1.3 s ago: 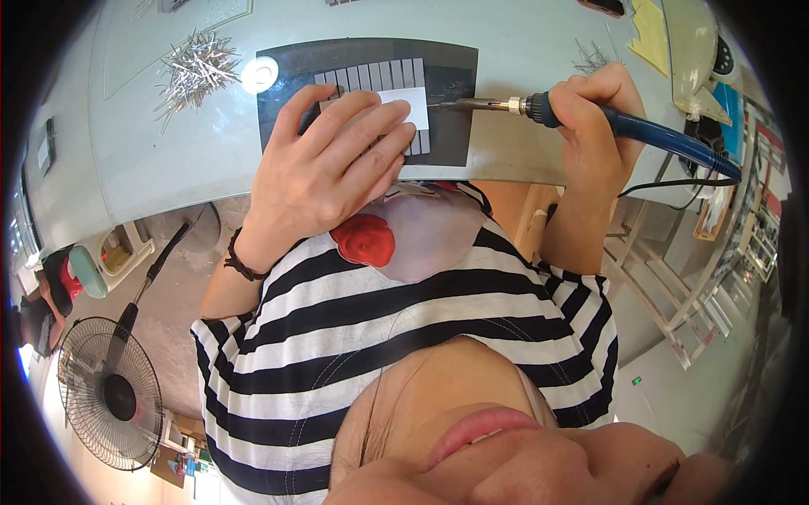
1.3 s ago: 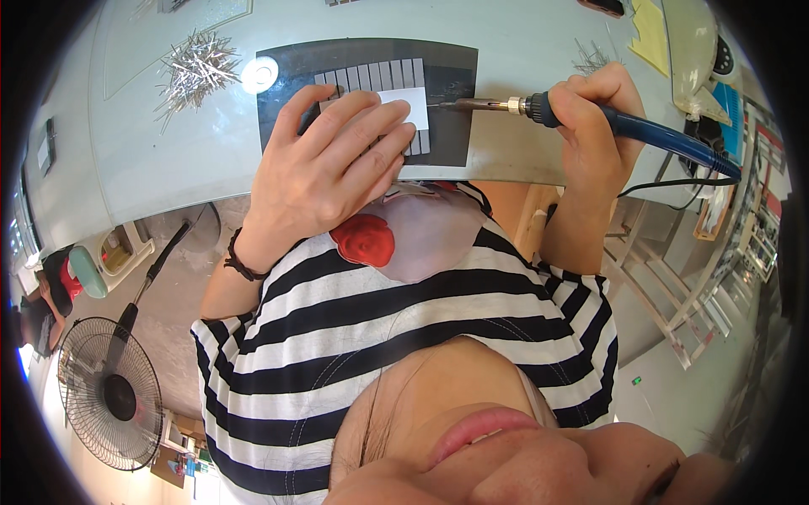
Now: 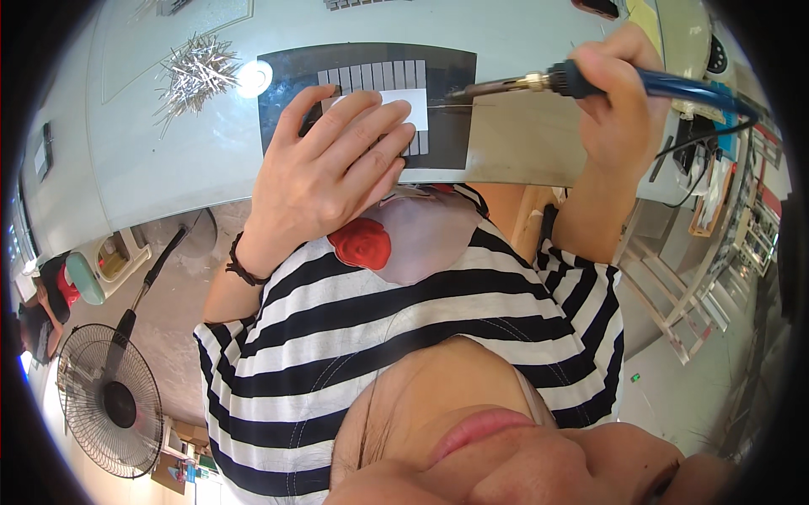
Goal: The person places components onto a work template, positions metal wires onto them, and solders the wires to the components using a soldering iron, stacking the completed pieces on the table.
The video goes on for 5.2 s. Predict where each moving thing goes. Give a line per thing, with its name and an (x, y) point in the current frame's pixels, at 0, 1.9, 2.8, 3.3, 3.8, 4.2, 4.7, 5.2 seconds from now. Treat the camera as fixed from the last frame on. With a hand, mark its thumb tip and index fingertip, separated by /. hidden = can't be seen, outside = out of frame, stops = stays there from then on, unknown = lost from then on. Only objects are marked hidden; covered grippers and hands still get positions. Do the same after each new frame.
blue soldering iron: (600, 80) (558, 121) (573, 130) (557, 125) (534, 123) (533, 127) (514, 125) (506, 128)
thin metal wire: hidden hidden hidden hidden (297, 109) (307, 106) (303, 108) (272, 95)
right hand: (591, 52)/(590, 60) (538, 94)/(567, 119) (585, 105)/(598, 135) (564, 100)/(580, 122) (538, 96)/(561, 123) (534, 96)/(556, 123) (511, 97)/(541, 121) (493, 100)/(531, 120)

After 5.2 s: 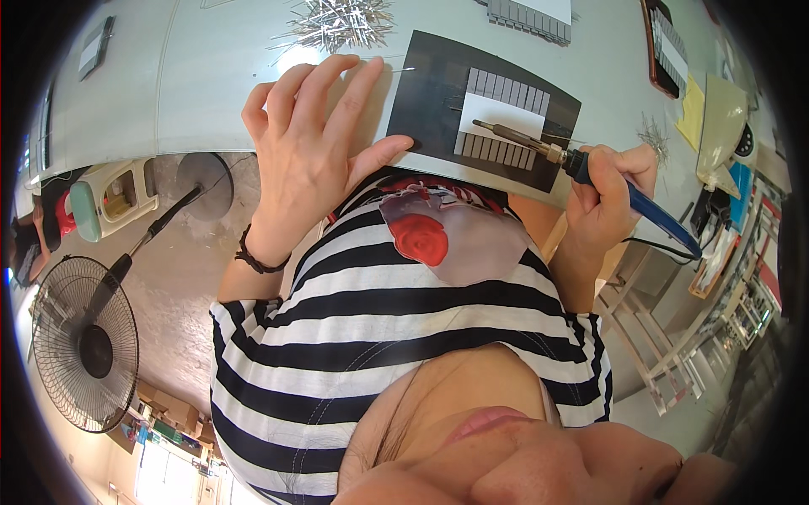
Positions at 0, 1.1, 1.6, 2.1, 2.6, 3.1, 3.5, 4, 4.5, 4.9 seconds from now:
blue soldering iron: (592, 173) (575, 161) (576, 158) (572, 157) (569, 155) (568, 154) (582, 149) (630, 167) (627, 187) (629, 198)
gray striped component with white band: (502, 121) (502, 121) (502, 121) (502, 121) (502, 121) (502, 121) (502, 121) (502, 121) (476, 126) (434, 72)
thin metal wire: (396, 71) (440, 109) (440, 108) (440, 109) (439, 110) (437, 109) (440, 107) (436, 106) (391, 111) hidden
left hand: (404, 140)/(376, 68) (432, 165)/(427, 106) (432, 161)/(428, 104) (431, 162)/(427, 105) (432, 163)/(426, 107) (431, 161)/(425, 105) (433, 160)/(429, 103) (430, 157)/(429, 107) (451, 175)/(482, 140) (397, 88)/(445, 69)
right hand: (589, 148)/(611, 172) (565, 138)/(587, 163) (564, 134)/(586, 159) (560, 133)/(585, 159) (556, 132)/(581, 158) (538, 123)/(566, 152) (570, 122)/(595, 154) (628, 169)/(646, 164) (601, 189)/(600, 168) (619, 201)/(614, 179)

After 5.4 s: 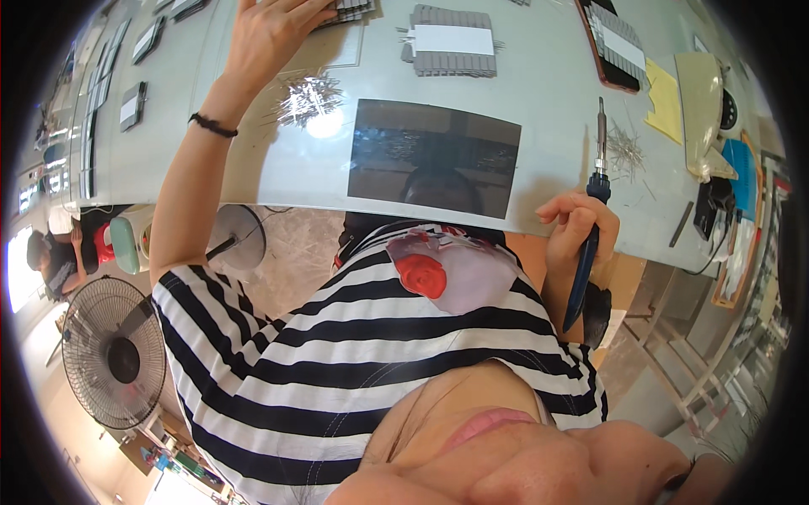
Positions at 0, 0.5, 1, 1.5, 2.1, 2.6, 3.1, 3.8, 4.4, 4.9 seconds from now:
blue soldering iron: (594, 208) (638, 232) (636, 237) (640, 216) (627, 136) (626, 167) (616, 169) (644, 196) (612, 210) (628, 201)
gray striped component with white band: (453, 39) (453, 39) (463, 45) (464, 37) (454, 150) (466, 147) (454, 150) stops
thin metal wire: hidden hidden hidden hidden hidden (589, 155) (587, 166) (600, 184) (570, 205) (556, 166)
left hand: (335, 14)/outside (446, 74)/(463, 30) (450, 76)/(463, 42) (441, 55)/(466, 43) (446, 208)/(462, 165) (489, 186)/(516, 169) (572, 181)/(588, 156) (597, 185)/(597, 158) (562, 200)/(549, 189) (539, 153)/(523, 152)
right hand: (581, 215)/(575, 194) (601, 226)/(616, 216) (606, 217)/(619, 221) (605, 191)/(627, 200) (589, 134)/(611, 135) (594, 158)/(607, 158) (578, 169)/(597, 161) (590, 193)/(622, 192) (553, 211)/(588, 209) (544, 202)/(601, 194)

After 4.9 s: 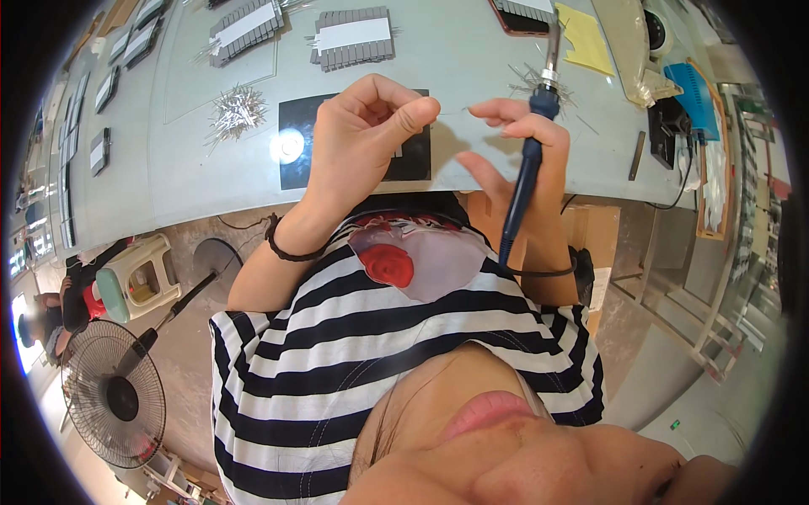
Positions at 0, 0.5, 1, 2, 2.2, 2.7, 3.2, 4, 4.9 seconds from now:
blue soldering iron: (540, 124) (521, 115) (525, 115) (558, 138) (549, 137) (505, 121) (510, 113) (533, 138) (522, 124)
thin metal wire: (453, 111) (456, 126) (452, 130) (457, 132) (454, 132) (446, 129) (443, 128) (428, 134) (428, 134)
left hand: (428, 102)/(419, 109) (443, 121)/(437, 127) (436, 139)/(425, 130) (431, 136)/(436, 121) (427, 140)/(431, 117) (368, 157)/(379, 137) (381, 159)/(393, 139) (389, 162)/(408, 140) (390, 165)/(406, 144)
right hand: (455, 151)/(505, 123) (445, 144)/(492, 125) (456, 135)/(491, 124) (506, 132)/(533, 134) (500, 134)/(524, 137) (455, 132)/(477, 120) (459, 124)/(481, 108) (530, 127)/(539, 122) (502, 118)/(523, 115)

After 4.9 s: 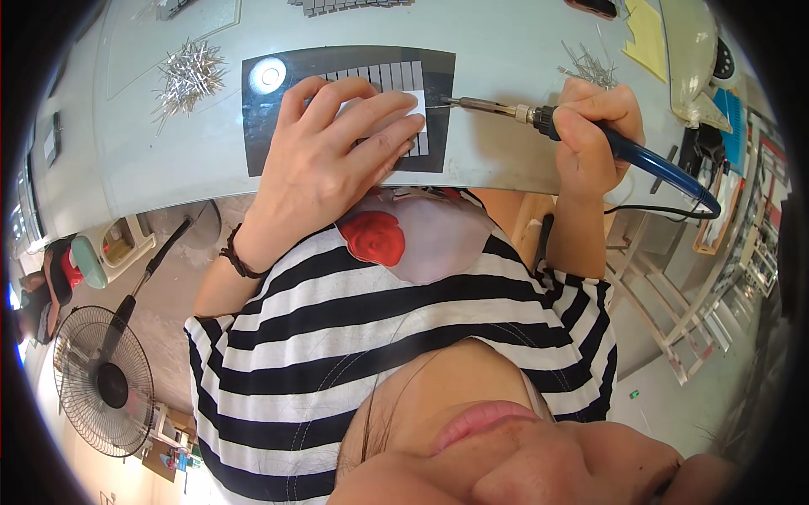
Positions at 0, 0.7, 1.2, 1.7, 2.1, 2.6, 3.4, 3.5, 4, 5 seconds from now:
blue soldering iron: (575, 129) (564, 138) (561, 138) (561, 133) (562, 123) (558, 120) (581, 132) (580, 134) (623, 145) (509, 135)
left hand: (390, 139)/(416, 119) (383, 146)/(405, 120) (382, 147)/(404, 121) (381, 150)/(403, 121) (377, 148)/(402, 120) (377, 147)/(400, 122) (383, 143)/(411, 109) (384, 144)/(413, 107) (400, 148)/(417, 120) (343, 159)/(327, 115)
right hand: (551, 112)/(578, 119) (543, 122)/(562, 129) (538, 121)/(562, 127) (538, 116)/(564, 123) (540, 105)/(565, 114) (528, 106)/(555, 114) (564, 115)/(589, 125) (564, 117)/(586, 126) (644, 153)/(649, 151) (501, 115)/(520, 125)

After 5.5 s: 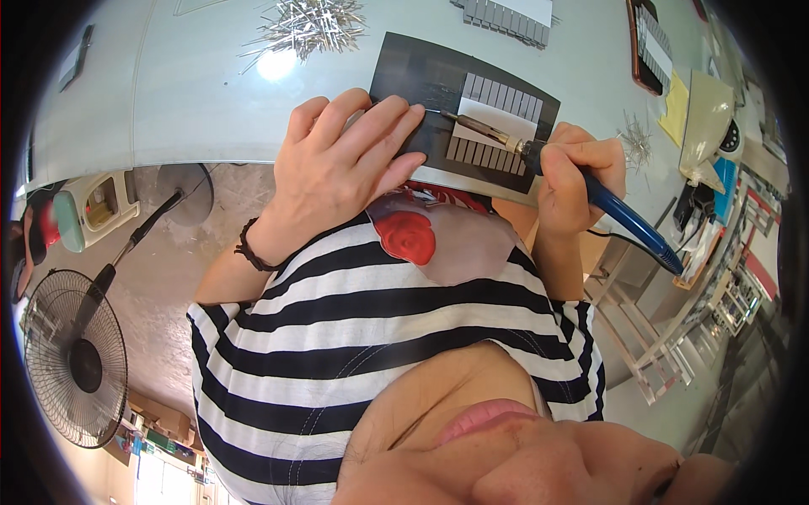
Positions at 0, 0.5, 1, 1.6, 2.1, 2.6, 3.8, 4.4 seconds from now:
blue soldering iron: (562, 168) (561, 168) (560, 167) (558, 167) (552, 156) (557, 161) (621, 170) (625, 181)
gray striped component with white band: (494, 125) (494, 125) (494, 125) (494, 125) (494, 125) (494, 125) (410, 19) outside
left hand: (409, 155)/(417, 109) (411, 155)/(418, 110) (410, 154)/(418, 113) (411, 154)/(417, 114) (407, 152)/(404, 103) (406, 149)/(399, 97) (353, 35)/(406, 3) outside
right hand: (546, 150)/(564, 161) (543, 149)/(563, 161) (537, 144)/(558, 158) (533, 144)/(555, 158) (528, 133)/(553, 148) (536, 135)/(560, 151) (627, 176)/(636, 151) (616, 183)/(637, 162)

